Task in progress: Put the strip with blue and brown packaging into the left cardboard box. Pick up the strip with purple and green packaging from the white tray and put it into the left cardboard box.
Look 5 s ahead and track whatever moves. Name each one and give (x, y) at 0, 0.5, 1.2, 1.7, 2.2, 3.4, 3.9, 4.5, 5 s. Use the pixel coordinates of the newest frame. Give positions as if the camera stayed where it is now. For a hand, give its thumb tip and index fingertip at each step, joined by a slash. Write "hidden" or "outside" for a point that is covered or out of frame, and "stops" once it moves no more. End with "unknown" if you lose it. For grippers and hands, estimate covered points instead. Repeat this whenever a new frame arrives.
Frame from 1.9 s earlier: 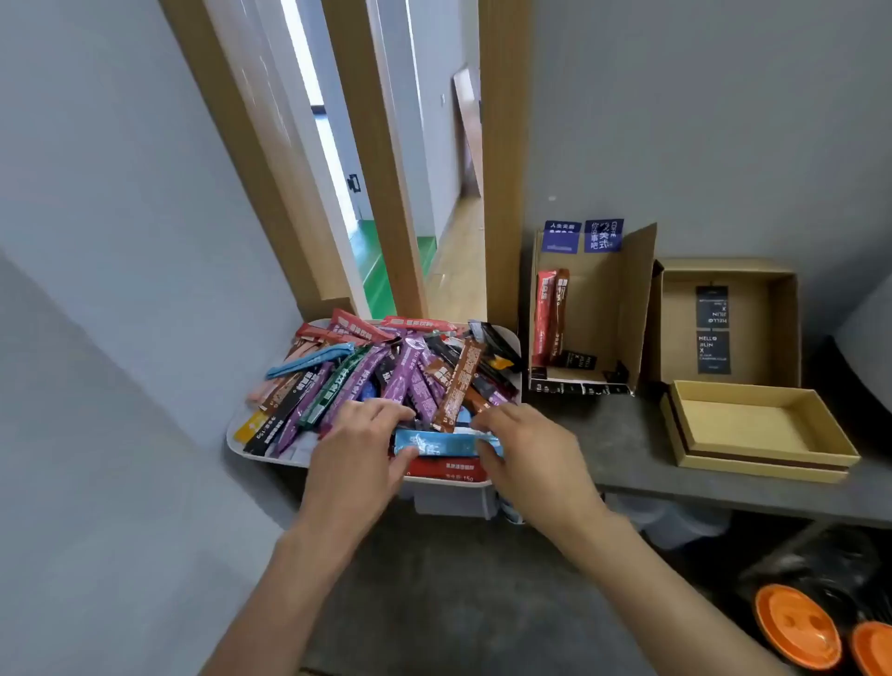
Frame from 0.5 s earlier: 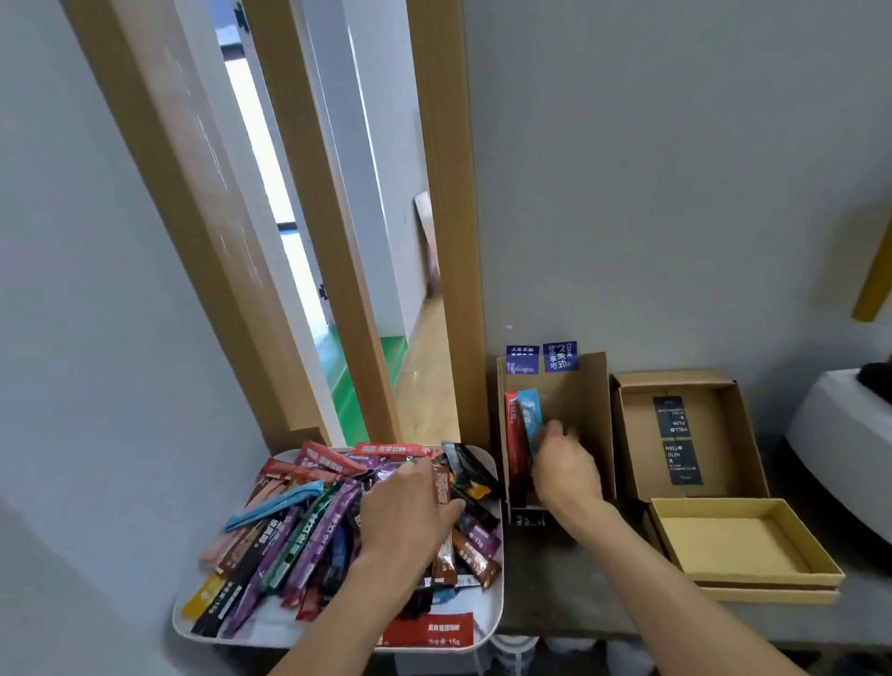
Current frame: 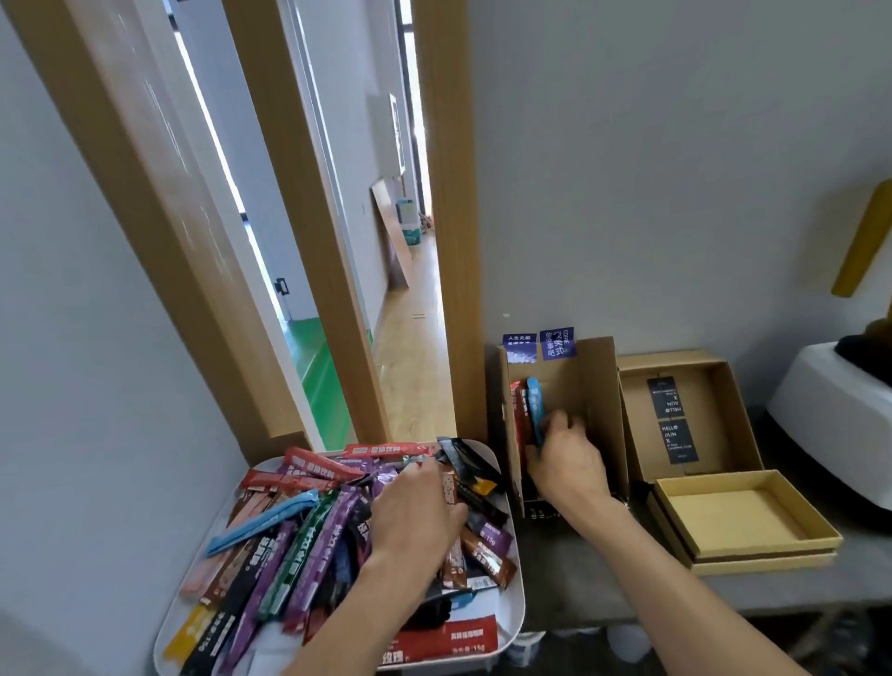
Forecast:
brown sachet: (452, 528) (451, 452) (544, 406) (546, 413) (550, 424) stops
bunch of purple and brown sachets: hidden hidden hidden hidden (415, 534) (397, 512) (393, 497) (394, 505) (382, 449)
bunch of purple, blue and black sachets: hidden hidden hidden hidden hidden (336, 520) (302, 485) (279, 497) (270, 450)
left hand: (468, 494)/(437, 464) (441, 437)/(412, 401) (474, 418)/(463, 407) (442, 486)/(434, 474) (368, 522)/(347, 511) (345, 523)/(322, 512) (314, 493)/(299, 472) (285, 520)/(276, 511) (276, 456)/(260, 461)
right hand: (530, 443)/(549, 421) (477, 485)/(490, 481) (537, 443)/(555, 422) (547, 440)/(560, 420) (447, 514)/(443, 499) (396, 526)/(429, 532) (402, 505)/(414, 490) (384, 534)/(417, 528) (378, 462)/(399, 468)

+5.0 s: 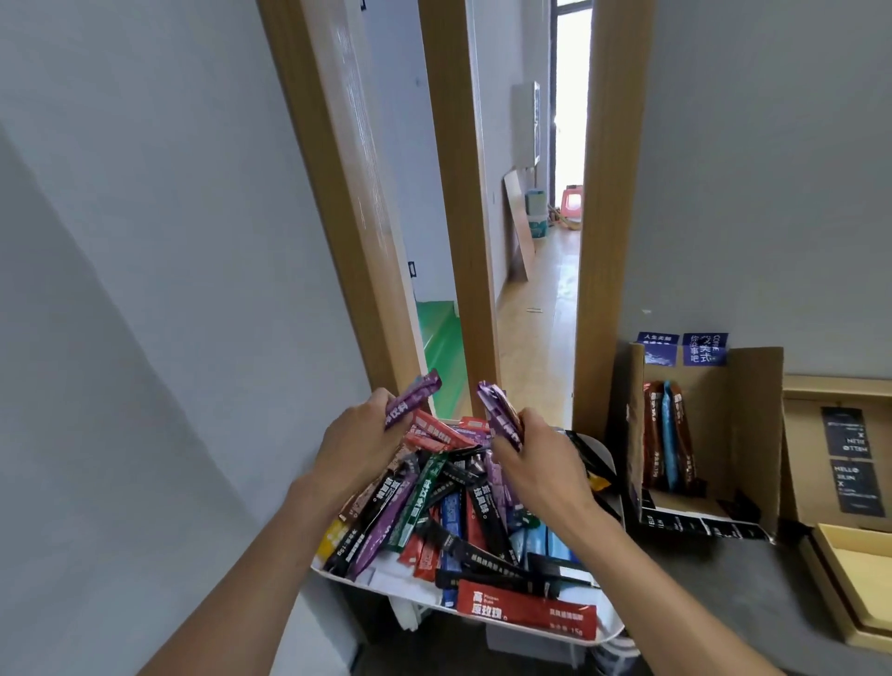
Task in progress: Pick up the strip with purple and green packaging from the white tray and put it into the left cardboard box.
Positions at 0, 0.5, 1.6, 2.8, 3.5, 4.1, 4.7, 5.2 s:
bunch of purple and brown sachets: (503, 422) (491, 447) (475, 437) (490, 426) (420, 439) (414, 433) (487, 415) (590, 387)
bunch of purple, blue and black sachets: (406, 406) (395, 435) (409, 445) (345, 466) (326, 426) (363, 448) (370, 437) (479, 377)
green sachet: (417, 500) (417, 500) (420, 507) (420, 451) (356, 496) (359, 535) (360, 523) (499, 460)
purple sachet: (383, 523) (383, 523) (383, 523) (383, 523) (383, 523) (384, 517) (434, 462) (531, 434)
left hand: (410, 411)/(397, 413) (439, 447)/(434, 453) (443, 487)/(414, 474) (398, 479)/(389, 484) (357, 442)/(343, 437) (386, 505)/(357, 463) (391, 480)/(375, 457) (542, 416)/(506, 403)
right hand: (497, 435)/(516, 444) (470, 491)/(499, 468) (471, 464)/(481, 455) (454, 415)/(466, 416) (418, 476)/(424, 467) (411, 476)/(423, 470) (457, 424)/(470, 423) (550, 389)/(557, 385)

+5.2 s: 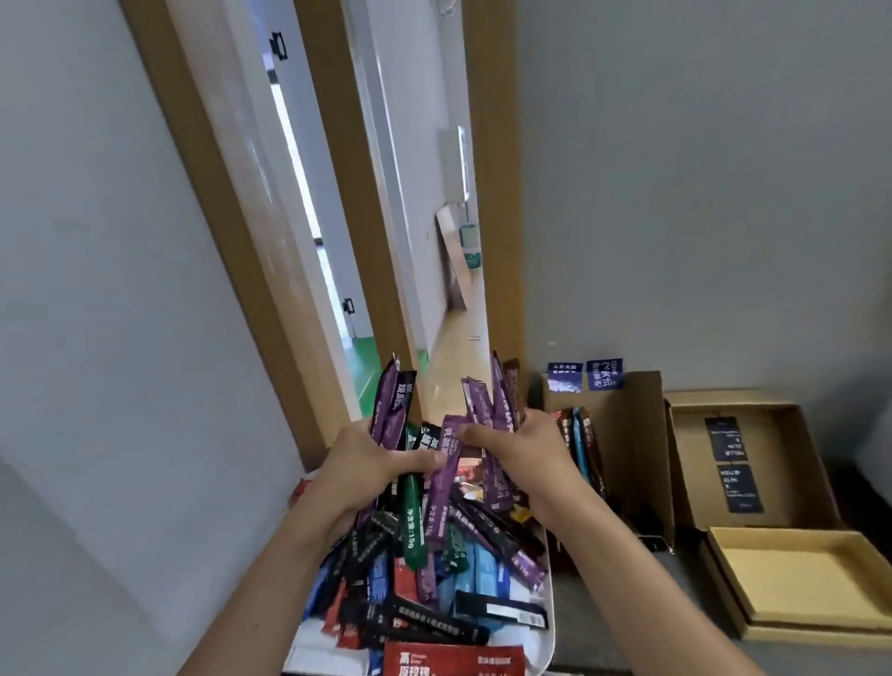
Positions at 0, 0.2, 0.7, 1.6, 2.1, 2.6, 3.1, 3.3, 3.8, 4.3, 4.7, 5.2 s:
bunch of purple and brown sachets: (495, 425) (555, 430) (603, 436) (592, 433) (595, 422) (615, 442) (623, 448) (622, 455) (616, 447) (599, 462) (610, 457) (590, 434)
bunch of purple, blue and black sachets: (389, 425) (434, 412) (509, 408) (460, 404) (456, 406) (487, 394) (523, 390) (489, 376) (487, 384) (517, 381) (520, 365) (490, 372)
green sachet: (413, 509) (468, 484) (551, 473) (512, 471) (511, 473) (545, 464) (560, 471) (536, 452) (535, 456) (550, 463) (562, 439) (536, 447)
purple sachet: (443, 478) (501, 445) (583, 422) hidden hidden (602, 444) (614, 458) (588, 450) (583, 426) (601, 452) hidden hidden
left hand: (451, 459)/(418, 449) (493, 438)/(478, 427) (576, 429)/(552, 407) (535, 415)/(500, 405) (528, 421)/(498, 403) (563, 420)/(526, 387) (585, 426)/(559, 395) (555, 404)/(530, 377) (555, 398)/(525, 382) (573, 413)/(549, 387) (580, 382)/(553, 362) (550, 382)/(524, 365)
right hand: (459, 431)/(468, 424) (513, 435)/(522, 422) (567, 454)/(593, 438) (592, 456)/(614, 436) (592, 440)/(613, 424) (576, 433)/(585, 418) (575, 463)/(589, 430) (585, 465)/(585, 469) (574, 469)/(599, 442) (572, 481)/(589, 453) (599, 480)/(621, 450) (606, 458)/(614, 438)

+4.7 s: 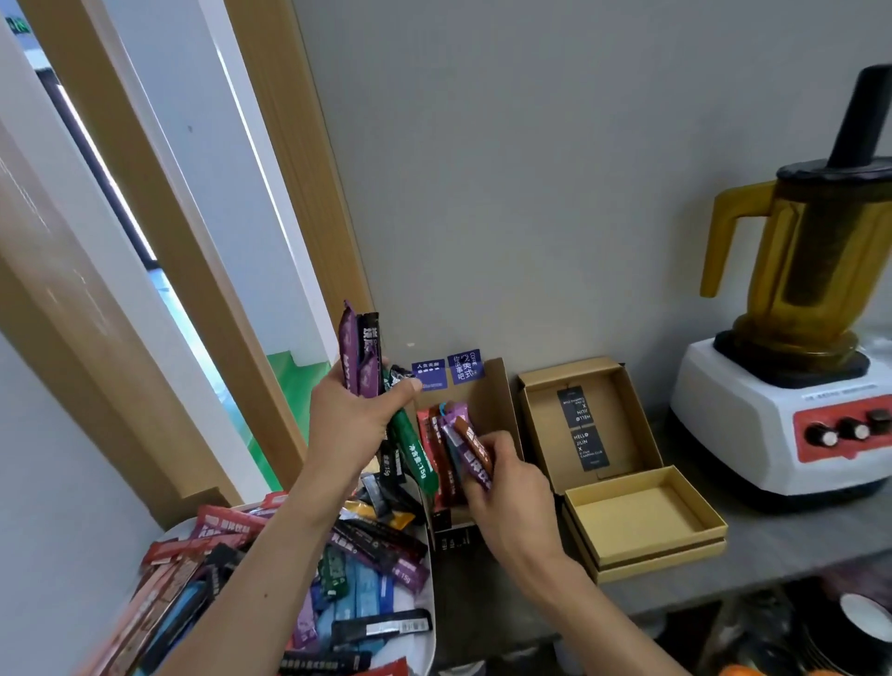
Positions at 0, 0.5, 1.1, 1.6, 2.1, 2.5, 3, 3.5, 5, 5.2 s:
bunch of purple and brown sachets: (468, 449) (455, 426) (459, 429) (457, 432) (460, 433) (462, 431) (443, 431) (464, 461) (431, 441) (428, 442)
bunch of purple, blue and black sachets: (361, 376) (330, 388) (333, 389) (330, 390) (335, 392) (336, 389) (361, 398) (309, 388) (304, 402) (305, 401)
green sachet: (411, 443) (386, 457) (388, 460) (389, 462) (393, 462) (395, 461) (407, 475) (374, 455) (364, 470) (364, 470)
purple sachet: hidden hidden hidden hidden hidden hidden (439, 429) (404, 425) (388, 437) (389, 436)
left hand: (422, 384)/(395, 368) (392, 389)/(367, 375) (397, 391)/(371, 379) (394, 391)/(369, 377) (400, 393)/(374, 380) (404, 392)/(377, 377) (428, 415)/(397, 392) (371, 395)/(354, 380) (363, 411)/(345, 394) (365, 409)/(347, 394)
right hand: (460, 473)/(477, 440) (472, 448)/(478, 427) (467, 463)/(481, 419) (451, 478)/(479, 424) (450, 477)/(474, 431) (453, 466)/(478, 414) (408, 451)/(415, 421) (460, 440)/(434, 454) (443, 477)/(427, 410) (442, 470)/(427, 414)

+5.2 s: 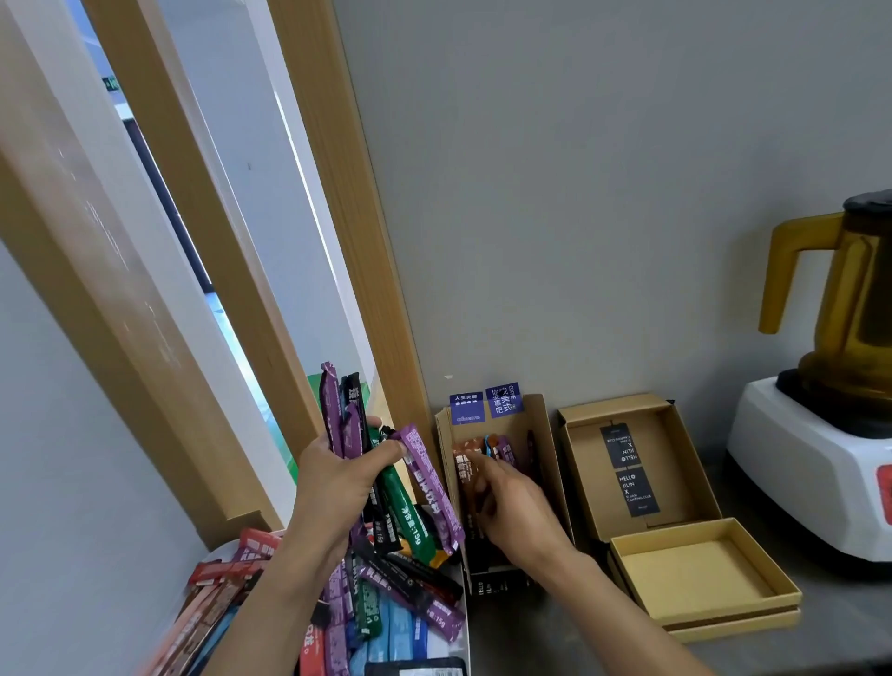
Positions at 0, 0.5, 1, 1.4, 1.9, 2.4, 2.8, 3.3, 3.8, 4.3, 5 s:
bunch of purple, blue and black sachets: (346, 435) (371, 439) (348, 444) (346, 443) (359, 441) (381, 438) (386, 426) (425, 419) (404, 418) (397, 421) (413, 412)
green sachet: (401, 507) (429, 512) (411, 512) (407, 513) (420, 510) (452, 488) (479, 477) (489, 481) (514, 468) (512, 460) (512, 460)
purple sachet: (431, 488) (478, 485) (482, 479) (484, 482) (485, 472) stops
black sachet: hidden hidden hidden hidden hidden (414, 513) (415, 499) (432, 491) (447, 485) (450, 487) (470, 463)
black sachet: hidden hidden hidden hidden hidden hidden hidden (446, 415) (427, 413) (418, 415) (433, 401)
left hand: (404, 444)/(386, 428) (437, 447)/(414, 432) (415, 445)/(394, 433) (410, 444)/(390, 434) (422, 442)/(403, 436) (438, 428)/(418, 423) (438, 412)/(425, 418) (475, 419)/(454, 433) (457, 413)/(450, 412) (447, 420)/(443, 420) (460, 414)/(443, 407)
right hand: (480, 507)/(465, 448) (476, 509)/(485, 482) (491, 504)/(500, 466) (494, 515)/(496, 485) (477, 479)/(479, 484) (462, 525)/(480, 490) (485, 521)/(501, 493) (478, 522)/(502, 513) (520, 506)/(523, 485) (492, 489)/(493, 486) (476, 507)/(492, 500)

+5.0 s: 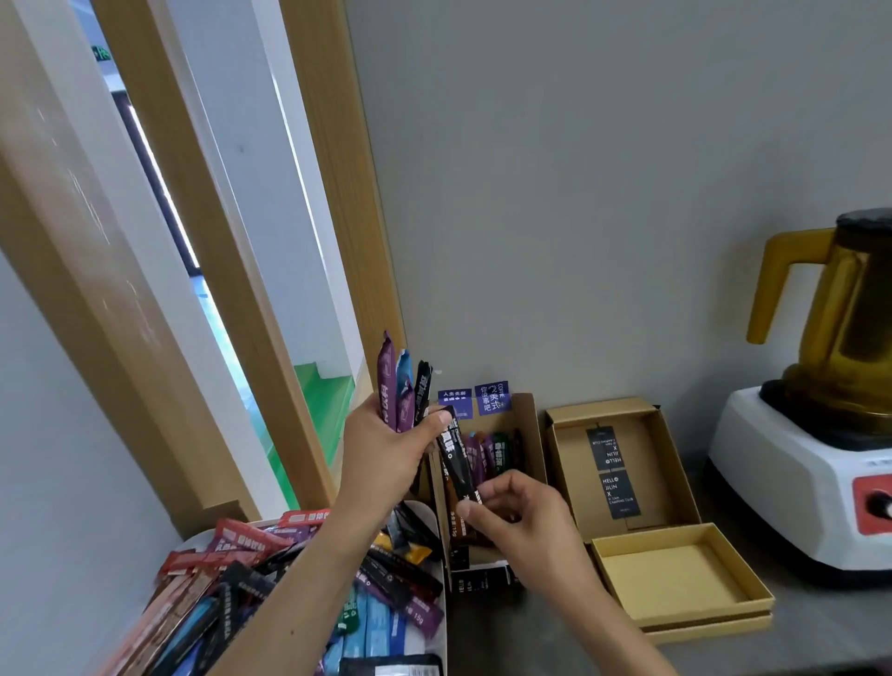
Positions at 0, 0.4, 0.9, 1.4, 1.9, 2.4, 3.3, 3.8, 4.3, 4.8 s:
bunch of purple, blue and black sachets: (401, 406) (396, 409) (386, 416) (388, 415) (384, 415) (386, 415) (402, 404) (384, 412) (407, 453) (413, 453)
black sachet: (457, 460) (490, 456) (501, 463) stops
black sachet: (422, 396) (419, 408) (409, 425) (413, 436) (414, 439) (416, 444) (466, 465) stops
left hand: (449, 410)/(433, 402) (445, 409)/(439, 406) (434, 412)/(426, 418) (436, 402)/(433, 424) (428, 404)/(425, 419) (428, 403)/(442, 427) (454, 407)/(447, 397) (430, 393)/(422, 403) (421, 409)/(429, 418) (422, 408)/(438, 411)
right hand: (460, 504)/(477, 498) (490, 495)/(498, 482) (484, 510)/(488, 483) (498, 508)/(505, 471) (496, 497)/(502, 467) (492, 494)/(500, 460) (466, 512)/(464, 486) (465, 507)/(475, 489) (457, 509)/(472, 494) (478, 502)/(476, 494)

